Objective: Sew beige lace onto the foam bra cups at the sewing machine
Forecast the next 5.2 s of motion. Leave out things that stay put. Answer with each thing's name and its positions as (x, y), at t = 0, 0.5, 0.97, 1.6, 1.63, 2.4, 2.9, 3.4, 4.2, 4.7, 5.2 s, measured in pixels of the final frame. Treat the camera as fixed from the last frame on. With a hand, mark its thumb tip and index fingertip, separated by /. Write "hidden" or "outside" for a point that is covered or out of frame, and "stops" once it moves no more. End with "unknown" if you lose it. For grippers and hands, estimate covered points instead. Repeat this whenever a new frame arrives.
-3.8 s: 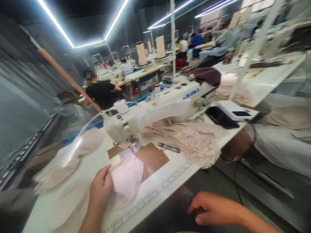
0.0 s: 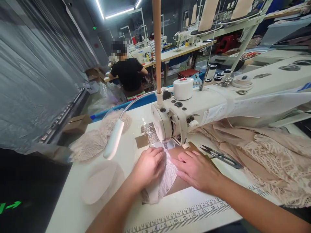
foam bra cup with beige lace: (161, 177) (163, 179) (163, 173) (162, 172) (162, 172) (159, 170) (160, 170) (163, 175) (161, 173) (159, 169) (151, 156)
left hand: (164, 162)/(168, 155) (165, 162)/(168, 154) (165, 170)/(164, 176) (167, 176)/(174, 173) (167, 177)/(175, 173) (172, 181)/(178, 176) (169, 177)/(175, 167) (164, 169)/(169, 158) (159, 165)/(166, 153) (158, 164)/(166, 151) (155, 153)/(162, 145)
right hand: (178, 169)/(173, 163) (179, 168)/(175, 163) (184, 163)/(180, 167) (189, 183)/(179, 180) (189, 183)/(179, 180) (191, 181)/(182, 179) (191, 178)/(179, 175) (191, 178)/(178, 174) (185, 172)/(175, 169) (185, 169)/(176, 170) (177, 157)/(170, 158)

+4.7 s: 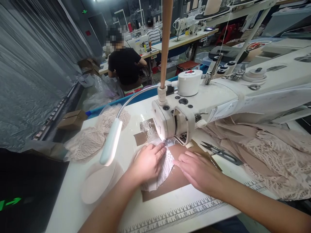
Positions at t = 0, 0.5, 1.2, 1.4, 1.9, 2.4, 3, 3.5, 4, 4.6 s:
foam bra cup with beige lace: (159, 167) (151, 154) (142, 145) (141, 144) (153, 158) (163, 174) (163, 172) (156, 165) stops
left hand: (158, 162)/(166, 149) (155, 151)/(162, 142) (156, 152)/(166, 144) (155, 151)/(166, 143) (155, 151)/(155, 149) (164, 161)/(167, 153) (164, 160)/(167, 148) (139, 149)/(136, 154) (152, 157)/(152, 152) (158, 160)/(156, 154)
right hand: (185, 167)/(176, 168) (178, 154)/(170, 155) (178, 152)/(166, 149) (177, 152)/(166, 150) (176, 150)/(170, 151) (179, 148)/(173, 149) (176, 153)/(171, 155) (174, 173)/(175, 175) (176, 175)/(172, 175) (179, 158)/(174, 161)

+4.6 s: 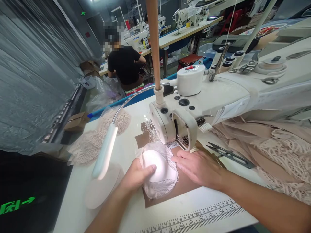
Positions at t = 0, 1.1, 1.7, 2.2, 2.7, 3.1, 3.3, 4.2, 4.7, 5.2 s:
foam bra cup with beige lace: (157, 168) (156, 161) (154, 158) (153, 156) (152, 155) (151, 152) (150, 149) stops
left hand: (159, 165)/(158, 157) (154, 156)/(152, 146) (151, 153)/(148, 143) (149, 153)/(144, 141) unknown
right hand: (182, 161)/(177, 164) (183, 156)/(173, 155) (183, 156)/(171, 152) (182, 161)/(172, 160) (184, 155)/(172, 152) (182, 155)/(174, 156) (182, 156)/(174, 158) (183, 161)/(172, 160) (181, 158)/(171, 156) (183, 160)/(172, 158)

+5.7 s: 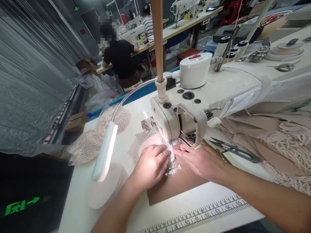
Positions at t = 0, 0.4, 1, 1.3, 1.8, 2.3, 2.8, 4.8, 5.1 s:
foam bra cup with beige lace: (151, 146) (152, 146) (150, 146) (149, 146) (149, 146) (150, 144) (151, 145) (134, 140) (134, 140)
foam bra cup with beige lace: (105, 187) (105, 187) (105, 187) (105, 187) (105, 187) (105, 187) (105, 187) hidden (179, 209)
left hand: (169, 160)/(172, 152) (170, 162)/(173, 158) (172, 159)/(175, 152) (171, 157)/(173, 152) (167, 165)/(172, 152) (169, 159)/(167, 162) (167, 167)/(173, 158) unknown
right hand: (187, 154)/(174, 151) (187, 158)/(175, 159) (185, 158)/(177, 160) (185, 156)/(178, 158) (185, 149)/(176, 148) (176, 151)/(173, 153) (181, 156)/(182, 162) (178, 155)/(170, 152) (183, 152)/(177, 153)

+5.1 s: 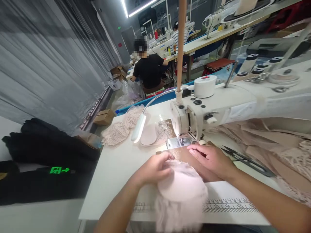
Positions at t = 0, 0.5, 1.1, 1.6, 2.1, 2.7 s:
foam bra cup with beige lace: (181, 189) (183, 172) (183, 173) (182, 172) (178, 166) (178, 167)
left hand: (171, 172)/(173, 164) (173, 150)/(176, 149) (183, 161)/(183, 148) (183, 159)/(183, 146) (178, 154)/(183, 149) (183, 162)/(185, 154)
right hand: (192, 150)/(187, 150) (190, 158)/(193, 165) (190, 155)/(185, 151) (191, 152)/(187, 149) (196, 149)/(190, 151) (194, 151)/(188, 156)

